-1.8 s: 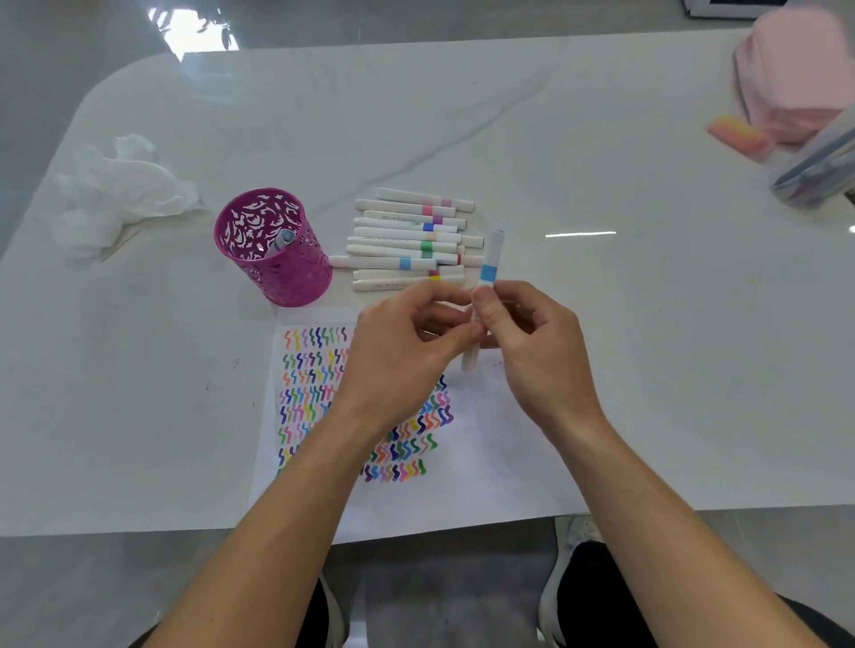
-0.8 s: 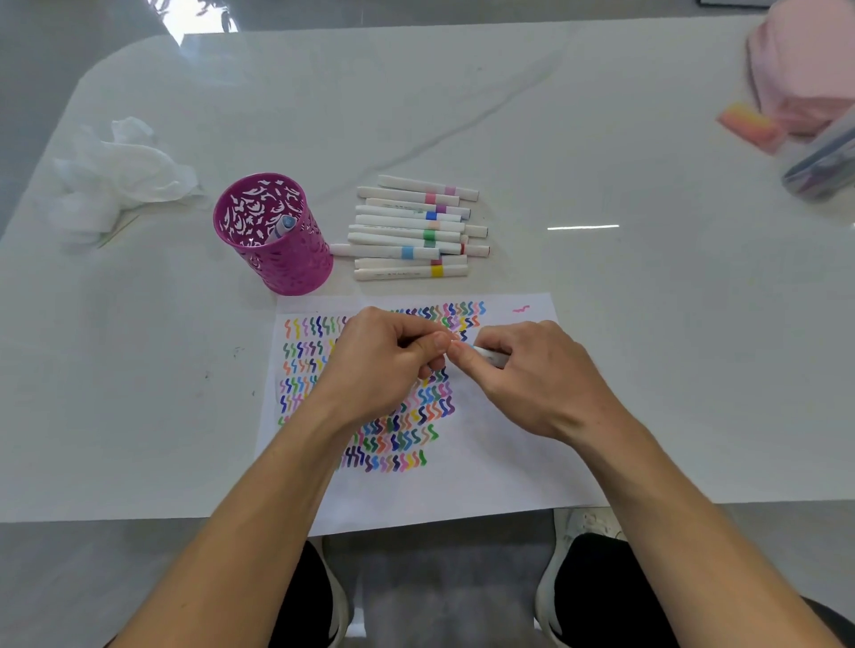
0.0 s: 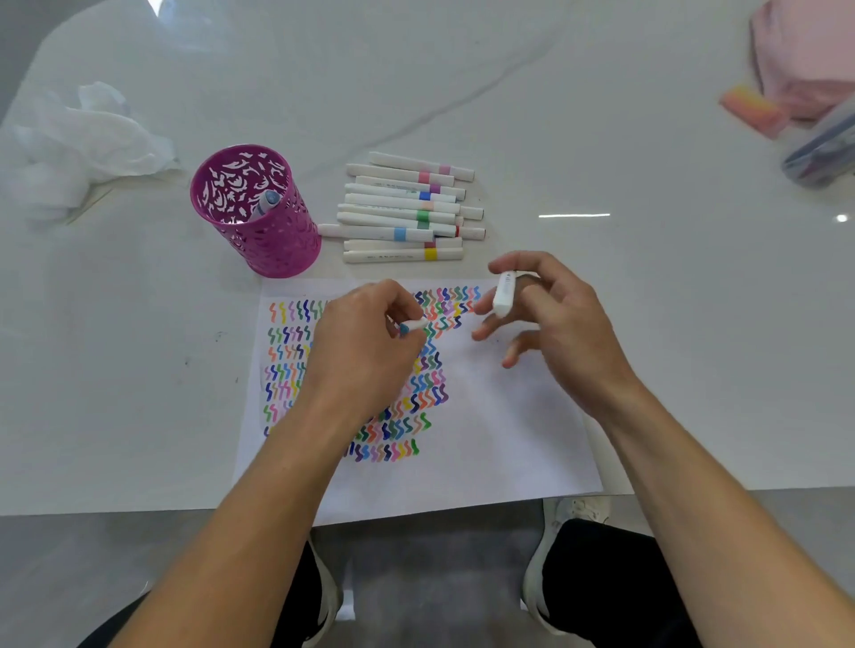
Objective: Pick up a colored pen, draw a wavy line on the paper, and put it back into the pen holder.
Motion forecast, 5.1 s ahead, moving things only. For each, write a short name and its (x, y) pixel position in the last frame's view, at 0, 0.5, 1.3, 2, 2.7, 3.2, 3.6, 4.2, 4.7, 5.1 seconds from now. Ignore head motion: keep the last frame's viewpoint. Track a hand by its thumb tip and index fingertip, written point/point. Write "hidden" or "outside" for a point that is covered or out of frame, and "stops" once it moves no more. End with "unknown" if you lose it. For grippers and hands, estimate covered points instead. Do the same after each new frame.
white marker with blue band: (505, 294) (529, 335) (519, 339) (529, 335) (521, 282) (507, 286) (501, 285) (491, 282) (331, 207) (189, 158)
left hand: (421, 323)/(418, 309) (408, 332)/(405, 319) (410, 330)/(406, 317) (411, 331)/(403, 320) (420, 284)/(432, 281) (422, 285)/(441, 275) (420, 288)/(443, 282) (421, 280)/(438, 276) (287, 189)/(285, 181) (123, 154)/(71, 79)
right hand: (521, 292)/(494, 276) (491, 318)/(511, 319) (478, 316)/(501, 327) (483, 317)/(508, 324) (499, 265)/(488, 272) (483, 270)/(480, 280) (480, 273)/(480, 289) (478, 270)/(468, 282) (463, 279)/(474, 264) (475, 280)/(475, 267)

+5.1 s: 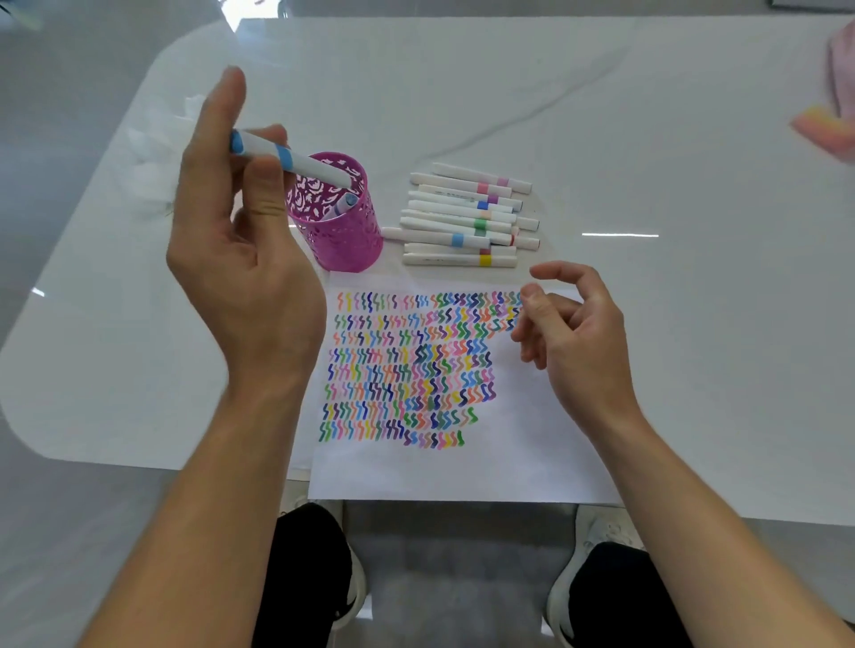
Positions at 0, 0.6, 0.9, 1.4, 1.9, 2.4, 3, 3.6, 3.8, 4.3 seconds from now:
white marker with blue band: (294, 162) (326, 212) (342, 204) stops
white marker with yellow band: (460, 261) (460, 261) (460, 261) (460, 261) (460, 261) (458, 282) (534, 281) (534, 308) (532, 320) (530, 326)
left hand: (254, 156)/(221, 94) (326, 211)/(326, 184) (334, 217)/(310, 171) (421, 238)/(420, 212) (435, 267)/(443, 236) (433, 277)/(437, 264) (517, 302)/(516, 293) (508, 282)/(510, 278) (509, 292)/(511, 291) (504, 297)/(516, 305)
right hand: (531, 286)/(532, 274) (530, 292)/(529, 277) (528, 294)/(528, 278) (541, 289)/(540, 275) (542, 302)/(540, 294) (543, 299)/(540, 293) (533, 284)/(521, 285) (522, 306)/(518, 312) (510, 313)/(503, 314) (504, 317)/(519, 336)

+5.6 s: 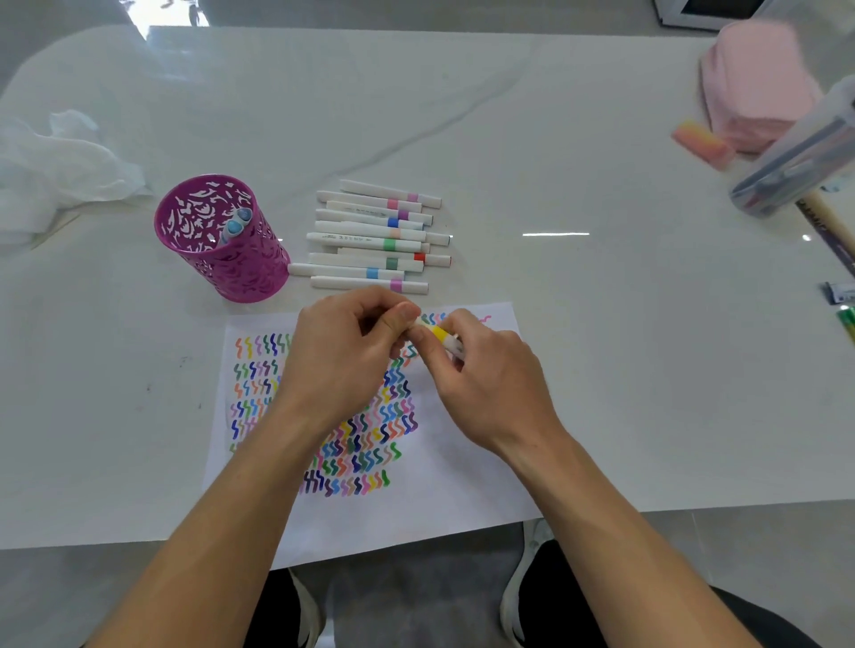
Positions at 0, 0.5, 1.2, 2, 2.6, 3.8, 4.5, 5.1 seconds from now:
white marker with yellow band: (449, 342) (476, 317) (496, 356) (489, 361) (506, 302) (464, 304) (399, 271) (126, 195)
left hand: (406, 303)/(417, 309) (402, 326)/(400, 316) (397, 354)/(389, 338) (397, 354)/(388, 339) (388, 311)/(394, 296) (398, 312)/(417, 315) (369, 271)/(364, 259) (70, 194)/(23, 144)
right hand: (415, 328)/(439, 352) (481, 322)/(468, 295) (456, 343)/(481, 350) (450, 352)/(476, 360) (463, 300)/(465, 293) (450, 303)/(445, 305) (437, 298)/(431, 302) (451, 294)/(447, 301)

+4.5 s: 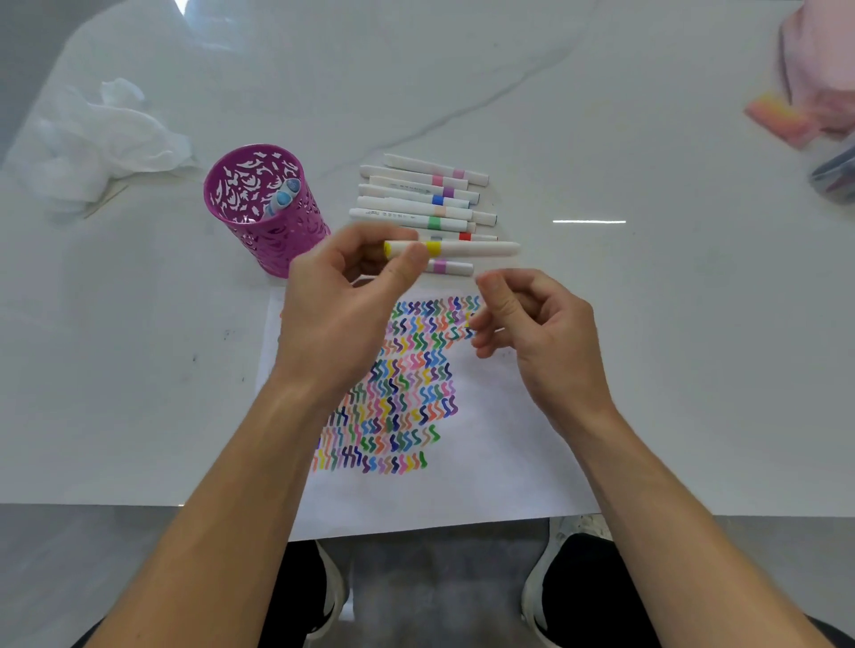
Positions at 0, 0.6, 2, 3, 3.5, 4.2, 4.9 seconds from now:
white marker with yellow band: (452, 249) (189, 157) (274, 204) stops
white marker with pink-purple band: (438, 267) (438, 267) (438, 267) (424, 263) (484, 277) (497, 302) (480, 319)
left hand: (422, 248)/(416, 235) (134, 153)/(89, 99) (364, 237)/(361, 223) (409, 262)/(409, 248) (477, 286)/(481, 277) (472, 270)/(468, 292) (465, 279)/(455, 320)
right hand: (488, 279)/(480, 283) (502, 276)/(496, 284) (510, 277)/(502, 283) (505, 313)/(516, 295) (493, 281)/(484, 272) (474, 296)/(477, 295) (453, 310)/(453, 310)

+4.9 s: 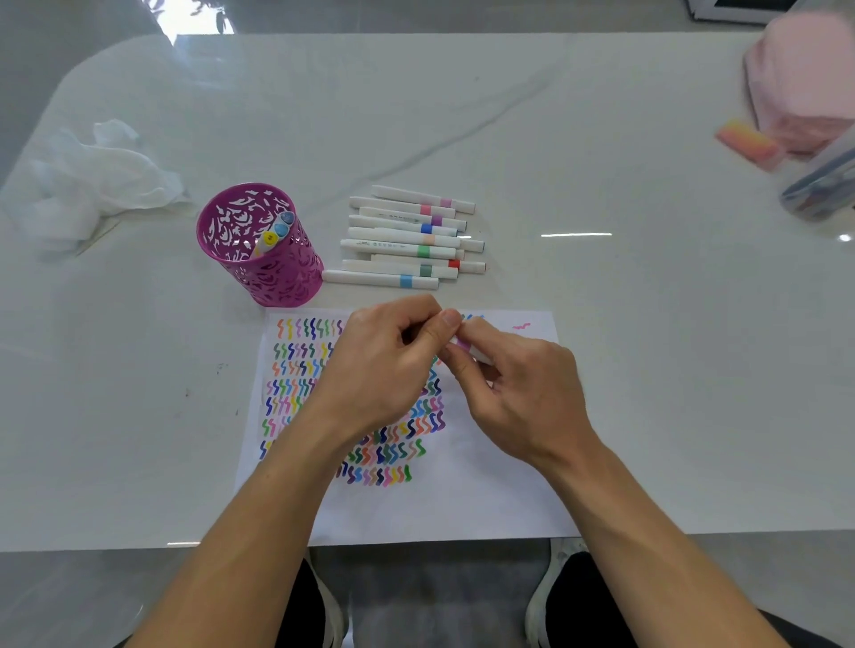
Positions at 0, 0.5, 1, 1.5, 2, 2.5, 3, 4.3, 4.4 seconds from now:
white marker with pink-purple band: (470, 349) (492, 344) (489, 358) (535, 350) (531, 358) (526, 364) (528, 367) (504, 321) (504, 321)
left hand: (454, 309)/(446, 350) (423, 283)/(415, 325) (420, 327)/(419, 317) (409, 336)/(407, 334) (406, 333)/(407, 330) (405, 332)/(406, 329) (404, 334)/(404, 330) (433, 332)/(450, 326) (434, 332)/(448, 324)
right hand: (444, 340)/(444, 338) (465, 328)/(468, 328) (496, 324)/(462, 309) (493, 317)/(469, 336) (486, 343)/(509, 351) (484, 352)/(502, 358) (480, 362)/(499, 368) (494, 313)/(487, 321) (493, 312)/(486, 321)

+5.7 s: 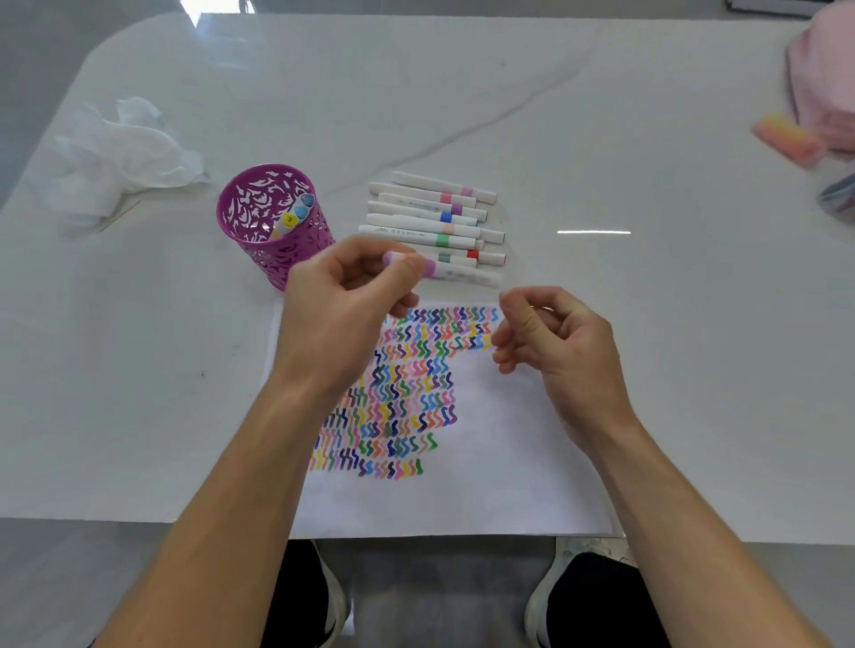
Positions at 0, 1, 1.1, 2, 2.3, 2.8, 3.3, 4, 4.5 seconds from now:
white marker with pink-purple band: (442, 270) (228, 206) (245, 205) (267, 218) (273, 222) stops
white marker with light blue band: (400, 268) (400, 268) (400, 268) (400, 268) (400, 268) (400, 268) (433, 275) (457, 269) (428, 291)
paper sheet with colorful wavy lines: (427, 414) (427, 414) (427, 414) (427, 414) (427, 414) (427, 414) (427, 414) (463, 449) (453, 414)
left hand: (411, 258)/(416, 259) (196, 176)/(186, 156) (234, 189)/(230, 167) (307, 223)/(299, 193) (382, 254)/(392, 243) (397, 284)/(404, 257) (421, 271)/(423, 259) (447, 268)/(450, 255) (414, 283)/(415, 286)
right hand: (508, 295)/(502, 303) (528, 286)/(487, 309) (526, 286)/(488, 309) (524, 287)/(490, 309) (534, 286)/(499, 307) (529, 297)/(501, 321) (523, 299)/(499, 320) (483, 350)/(477, 322) (463, 361)/(482, 307)

